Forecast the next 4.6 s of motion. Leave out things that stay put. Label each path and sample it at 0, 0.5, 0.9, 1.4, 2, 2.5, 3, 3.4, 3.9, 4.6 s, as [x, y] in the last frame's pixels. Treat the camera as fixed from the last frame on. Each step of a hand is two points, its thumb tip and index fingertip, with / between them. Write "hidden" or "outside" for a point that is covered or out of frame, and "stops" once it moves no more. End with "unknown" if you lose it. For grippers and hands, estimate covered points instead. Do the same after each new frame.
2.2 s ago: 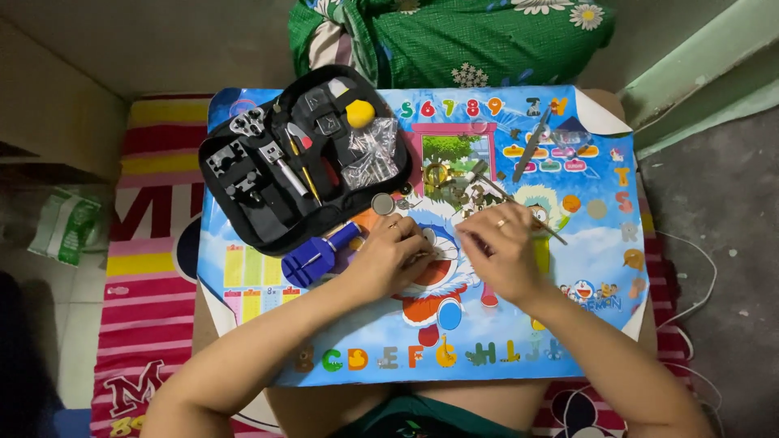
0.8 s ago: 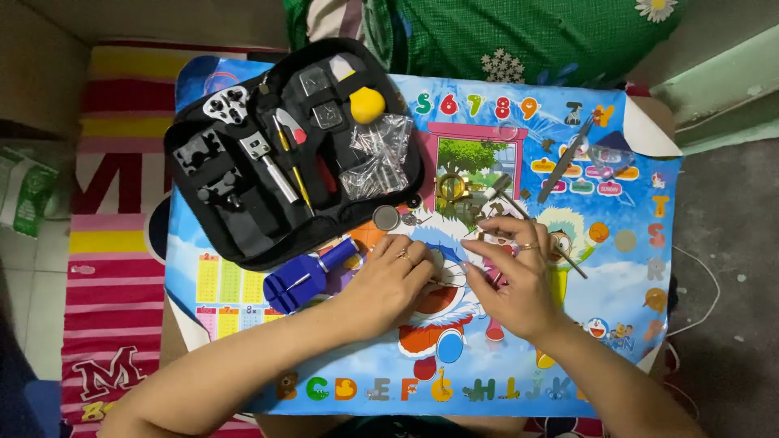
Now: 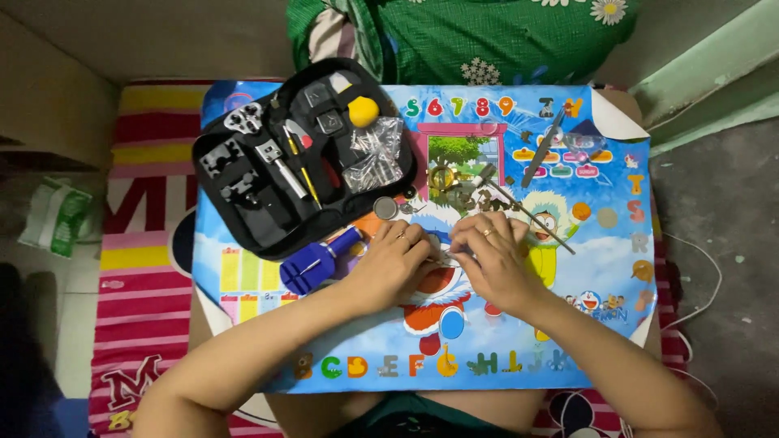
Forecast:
right hand: [455, 250]/[455, 251] [453, 268]/[451, 262] [458, 271]/[458, 270] [465, 264]/[466, 249] [487, 246]/[478, 243] [483, 249]/[475, 241] [473, 257]/[479, 248] [462, 266]/[454, 259] [461, 264]/[452, 264] [457, 263]/[447, 265]

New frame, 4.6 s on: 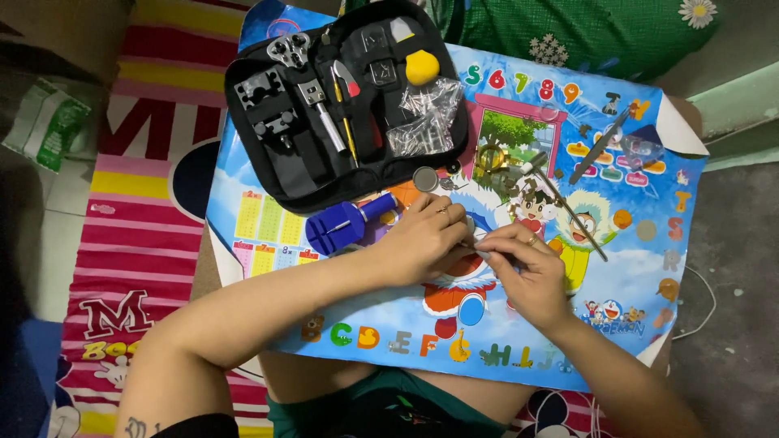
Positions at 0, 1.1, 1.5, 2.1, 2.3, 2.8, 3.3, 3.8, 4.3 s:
small metal watchmaker's hammer: [571, 211] [571, 211] [571, 211] [559, 211] [563, 201] [525, 241] stops
right hand: [488, 249]/[478, 248] [485, 248]/[467, 241] [477, 251]/[467, 245] [553, 217]/[550, 213] [576, 213]/[576, 198] [534, 243]/[525, 238] [530, 241]/[521, 237] [530, 242]/[523, 240] [540, 233]/[533, 229]

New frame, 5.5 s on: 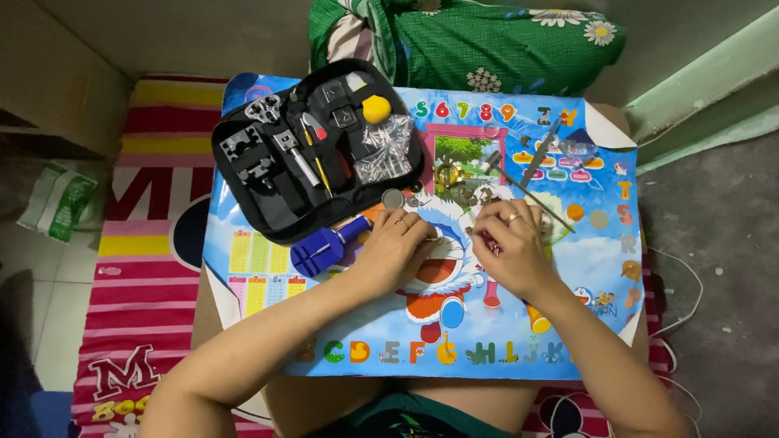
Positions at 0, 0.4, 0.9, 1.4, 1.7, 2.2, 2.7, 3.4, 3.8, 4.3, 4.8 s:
metal-band wristwatch: [432, 240] [432, 240] [430, 243] [434, 244] [436, 244] [435, 248] [432, 247] [435, 249] [426, 257] [432, 237] [431, 237]
thin metal pin punch: hidden hidden hidden [461, 264] [457, 247] [456, 248] [451, 249] hidden hidden hidden hidden
right hand: [476, 230]/[476, 234] [467, 235]/[462, 228] [468, 245]/[455, 232] [467, 242]/[468, 236] [456, 247]/[455, 239] [449, 246]/[446, 245] [450, 246]/[446, 248] [449, 252]/[441, 255] [440, 287]/[431, 277] [453, 266]/[444, 255] [470, 247]/[459, 236]

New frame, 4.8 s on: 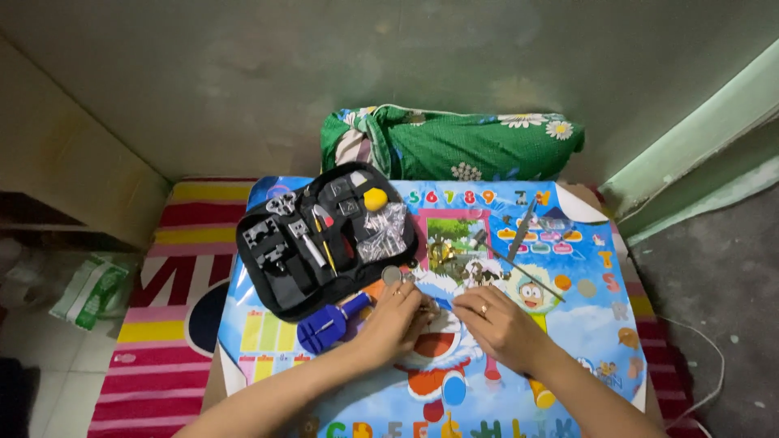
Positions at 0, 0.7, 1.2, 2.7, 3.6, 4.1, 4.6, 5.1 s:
metal-band wristwatch: [428, 313] [429, 304] [431, 306] [418, 312] [416, 301] [418, 301] [419, 313] [423, 324]
left hand: [427, 317]/[431, 309] [426, 316]/[429, 304] [430, 311]/[429, 301] [421, 300]/[413, 294] [412, 311]/[413, 299] [414, 312]/[414, 301] [418, 312]/[414, 306] [423, 321]/[421, 314]
right hand: [466, 322]/[454, 311] [461, 317]/[451, 305] [443, 310]/[435, 286] [433, 313]/[436, 309] [448, 316]/[437, 301] [443, 320]/[440, 313] [442, 304]/[437, 310] [445, 312]/[439, 312]

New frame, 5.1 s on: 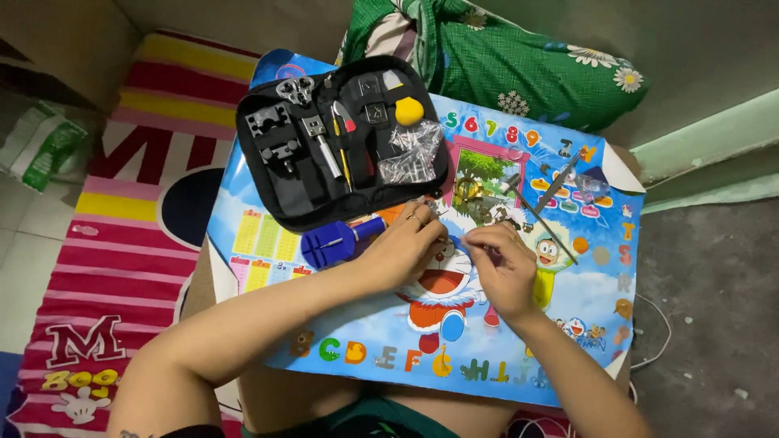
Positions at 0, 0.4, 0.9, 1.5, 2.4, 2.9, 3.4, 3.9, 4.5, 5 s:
left hand: [442, 244]/[442, 236] [443, 246]/[443, 239] [447, 247]/[441, 238] [445, 245]/[441, 236] [450, 244]/[444, 237] [454, 249]/[445, 241] [453, 254]/[444, 247] [452, 256]/[444, 250] stops
right hand: [471, 239]/[466, 238] [467, 241]/[471, 236] [461, 242]/[463, 239] [461, 239]/[463, 235] [452, 241]/[449, 239] [455, 242]/[453, 239] [455, 248]/[455, 247] stops

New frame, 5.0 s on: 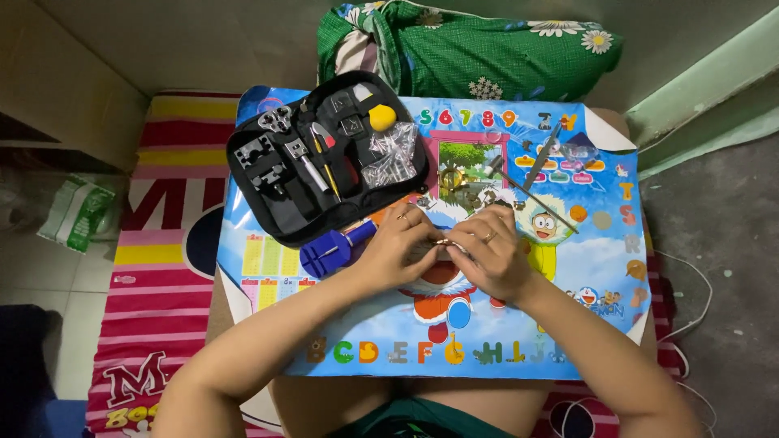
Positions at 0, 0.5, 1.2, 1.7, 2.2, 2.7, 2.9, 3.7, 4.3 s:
small metal watchmaker's hammer: [534, 200] [534, 200] [539, 218] [496, 244] [498, 246] [534, 190] [526, 188] [526, 193] [534, 195]
right hand: [446, 239]/[444, 237] [456, 236]/[454, 234] [539, 219]/[533, 208] [503, 241]/[499, 237] [507, 240]/[502, 240] [546, 195]/[542, 193] [542, 193]/[531, 189] [521, 197]/[511, 186] [496, 195]/[492, 187]

